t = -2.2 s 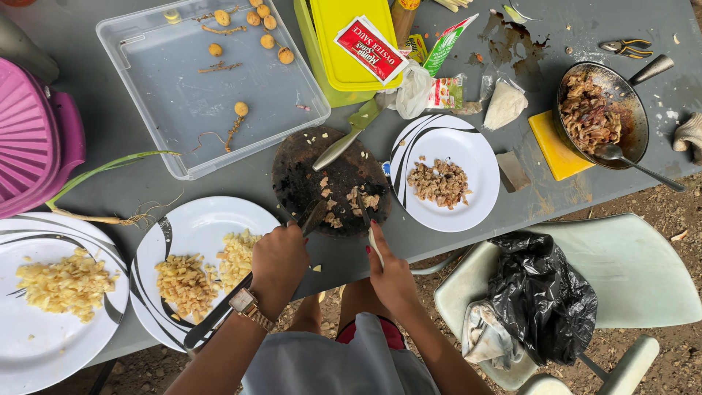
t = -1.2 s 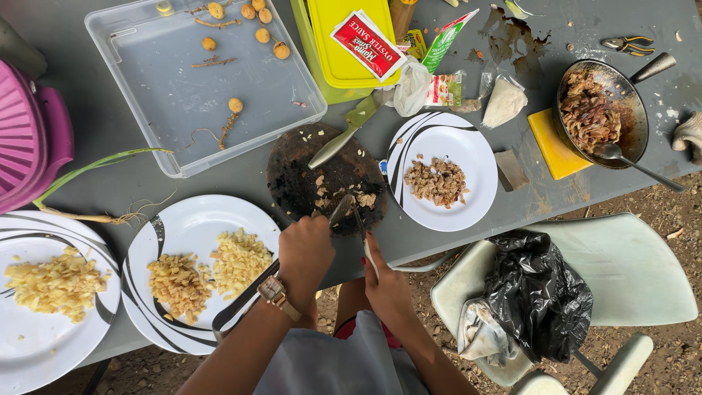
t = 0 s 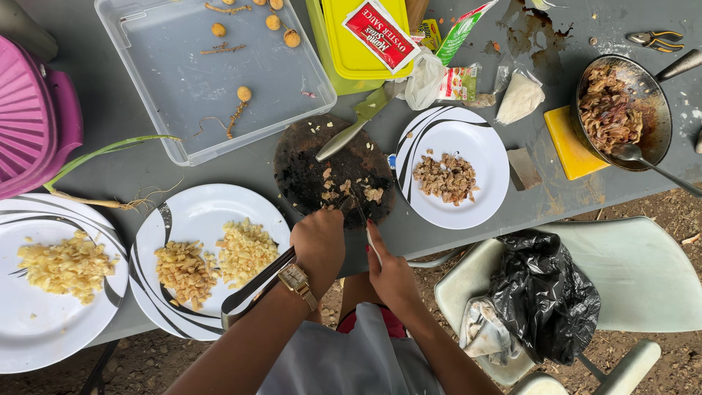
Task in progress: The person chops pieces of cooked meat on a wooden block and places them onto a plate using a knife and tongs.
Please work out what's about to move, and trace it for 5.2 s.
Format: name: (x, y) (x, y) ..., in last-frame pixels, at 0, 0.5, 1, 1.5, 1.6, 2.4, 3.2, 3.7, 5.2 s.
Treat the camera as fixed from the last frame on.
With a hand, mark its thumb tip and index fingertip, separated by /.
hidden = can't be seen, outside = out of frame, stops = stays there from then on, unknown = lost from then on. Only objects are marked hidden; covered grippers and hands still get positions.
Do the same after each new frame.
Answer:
small white-handled knife: (365, 227) (365, 227) (382, 240) (376, 231) (373, 225) (359, 224) (348, 193) (369, 219) (495, 210)
metal tongs: (285, 261) (287, 267) (288, 269) (289, 270) (287, 269) (256, 271) (252, 279) (270, 273) (401, 239)
bunch of chopped cooked meat: (336, 193) (336, 193) (336, 193) (336, 193) (336, 193) (336, 193) (335, 193) (338, 200) (459, 185)
left hand: (329, 237)/(330, 233) (329, 242)/(329, 240) (327, 240)/(325, 235) (326, 241)/(320, 237) (323, 241)/(319, 241) (296, 230)/(282, 238) (297, 251)/(270, 234) (314, 251)/(292, 219) (436, 225)/(425, 191)
right hand: (368, 253)/(370, 221) (368, 255)/(368, 223) (389, 266)/(387, 233) (384, 255)/(378, 223) (380, 250)/(378, 217) (358, 249)/(361, 217) (361, 218)/(353, 187) (379, 240)/(378, 228) (496, 225)/(502, 216)

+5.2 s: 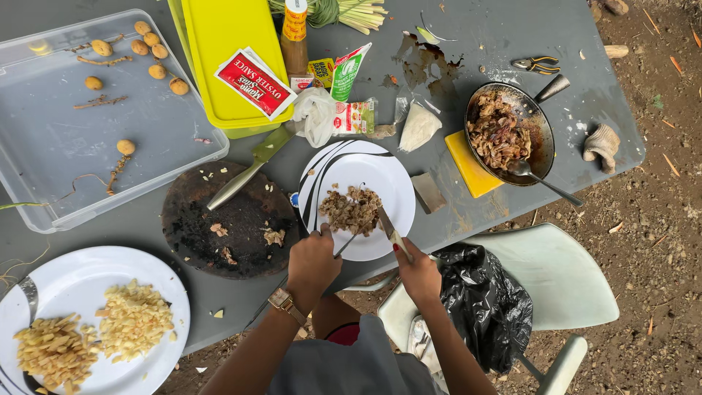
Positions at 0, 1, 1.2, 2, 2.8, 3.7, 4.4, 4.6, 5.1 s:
small white-handled knife: (394, 234) (378, 226) (373, 221) (384, 204) (272, 235) (259, 265) (388, 245) (383, 245) (372, 246)
metal tongs: (302, 276) (298, 278) (294, 271) (268, 299) (155, 341) (161, 323) (315, 254) (306, 255) (212, 323)
small cooked meat scraps: (219, 230) (219, 230) (219, 230) (219, 230) (219, 230) (226, 237) (363, 205) hidden hidden
left hand: (336, 257)/(322, 225) (338, 276)/(315, 263) (337, 272)/(319, 247) (312, 295)/(289, 245) (214, 316)/(177, 277) (203, 288)/(197, 273) (344, 238)/(331, 241) (331, 228)/(327, 239) (267, 297)/(244, 257)
right hand: (395, 249)/(403, 239) (403, 225)/(385, 215) (401, 221)/(381, 213) (402, 218)/(397, 200) (297, 243)/(289, 228) (264, 282)/(264, 271) (392, 265)/(398, 251) (390, 262)/(392, 246) (380, 270)/(384, 253)

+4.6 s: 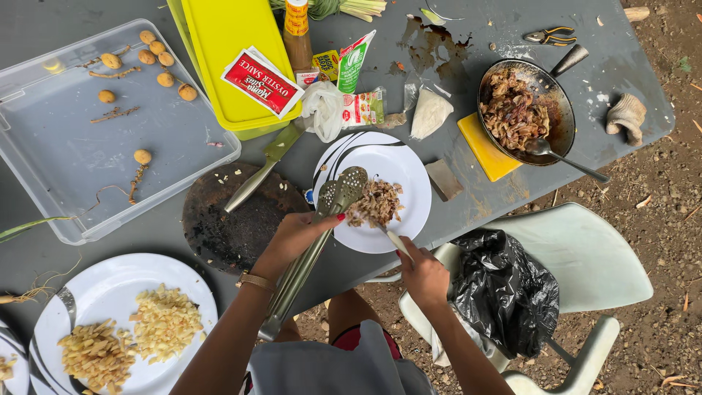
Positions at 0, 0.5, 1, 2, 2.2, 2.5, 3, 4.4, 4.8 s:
small white-handled knife: (392, 236) (380, 238) (289, 259) (270, 262) (268, 260) (275, 271) (270, 254) (263, 253) (273, 267)
metal tongs: (313, 250) (224, 320) (159, 343) (162, 321) (165, 317) (159, 312) (160, 316) (169, 313) (170, 317)
piece of cooked meat: (278, 234) (278, 234) (278, 234) (234, 247) (237, 245) (236, 253) (232, 245) (225, 244) (225, 244)
left hand: (336, 221)/(333, 232) (276, 293)/(251, 255) (216, 303)/(192, 275) (212, 282)/(202, 286) (214, 284)/(211, 282) (212, 276)/(213, 274) (211, 279)/(209, 276) (210, 277)/(203, 279) (212, 282)/(204, 282)
right hand: (400, 254)/(401, 237) (389, 262)/(393, 244) (302, 285)/(306, 266) (278, 288)/(283, 263) (275, 292)/(281, 261) (285, 298)/(285, 270) (294, 295)/(287, 259) (269, 274)/(270, 246) (284, 290)/(278, 259)

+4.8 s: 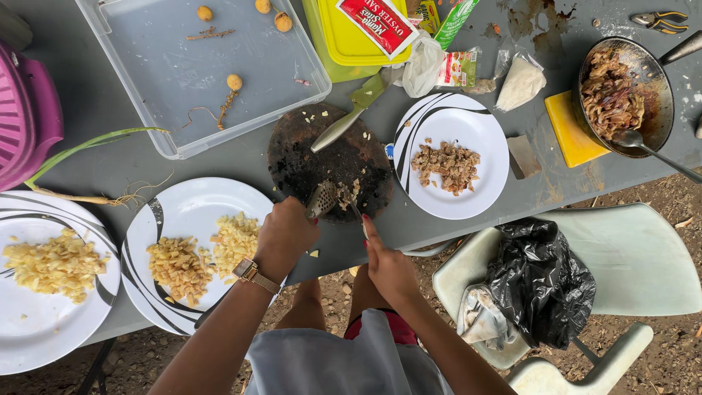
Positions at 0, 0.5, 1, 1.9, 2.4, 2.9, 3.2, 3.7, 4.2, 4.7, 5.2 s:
small white-handled knife: (362, 222) (358, 213) (372, 217) (374, 210) (350, 210) (340, 200) (332, 203) (335, 204) (340, 201) (339, 195) (341, 208)
metal tongs: (270, 252) (271, 252) (270, 253) (263, 266) (254, 257) (252, 242) (244, 242) (249, 239) (260, 236) (255, 231) (266, 234)
left hand: (310, 226)/(300, 225) (308, 225)/(301, 225) (309, 222)/(298, 221) (317, 246)/(293, 221) (304, 227)/(284, 219) (293, 217)/(292, 214) (289, 218)/(289, 209) (292, 226)/(296, 218) (291, 231)/(293, 217) (281, 237)/(287, 221) (294, 245)/(299, 225)
right hand: (369, 245)/(369, 215) (361, 235)/(365, 204) (378, 238)/(375, 208) (378, 230)/(375, 197) (357, 235)/(357, 205) (346, 229)/(346, 197) (346, 238)/(342, 202) (338, 235)/(340, 204) (342, 227)/(344, 196) (348, 235)/(343, 198) (341, 231)/(346, 203)

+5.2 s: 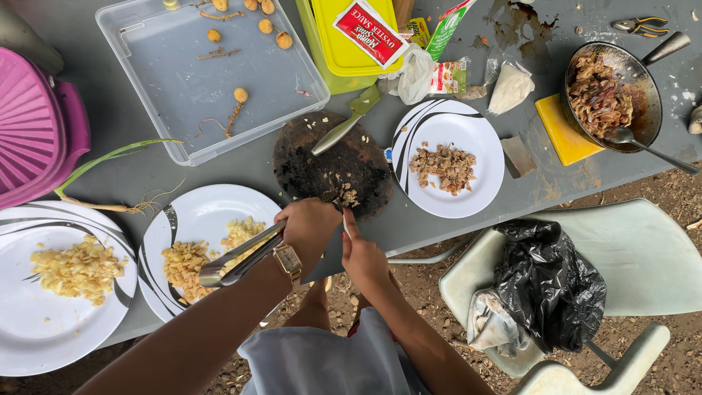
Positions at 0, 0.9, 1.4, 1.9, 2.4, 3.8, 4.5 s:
small white-handled knife: (343, 214) (346, 223) (346, 211) (343, 210) (342, 208) (362, 219) (356, 201)
metal tongs: (271, 238) (286, 242) (285, 241) (264, 241) (273, 240) (283, 242) (267, 275)
left hand: (298, 248)/(302, 229) (294, 223)/(295, 219) (292, 219)/(295, 219) (309, 227)/(308, 220) (308, 220)/(298, 215) (306, 230)/(301, 233) (316, 254)/(297, 227)
right hand: (344, 237)/(348, 209) (347, 250)/(352, 218) (344, 229)/(351, 199) (344, 228)/(349, 200) (344, 228)/(348, 198) (363, 242)/(368, 211) (376, 221)/(364, 196)

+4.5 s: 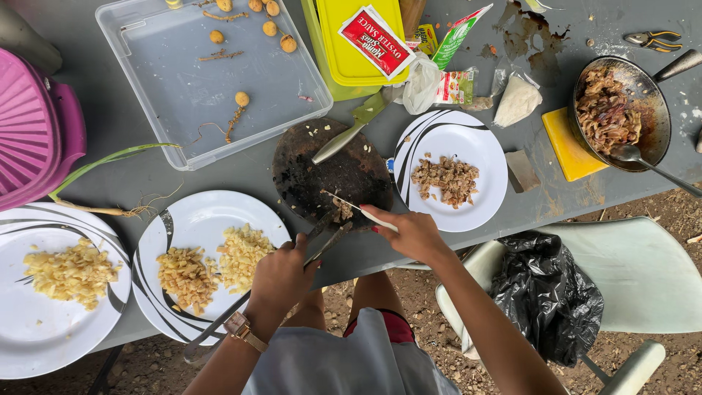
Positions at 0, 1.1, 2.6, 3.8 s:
small white-handled knife: (360, 210) (372, 235) (443, 221) (411, 226)
metal tongs: (269, 283) (286, 278) (361, 272) (354, 243)
left hand: (318, 263)/(300, 235) (321, 252)/(315, 237) (387, 251)/(375, 246) (381, 234)/(367, 219)
right hand: (380, 231)/(368, 205) (382, 249)/(380, 233) (448, 237)/(450, 217) (423, 246)/(421, 233)

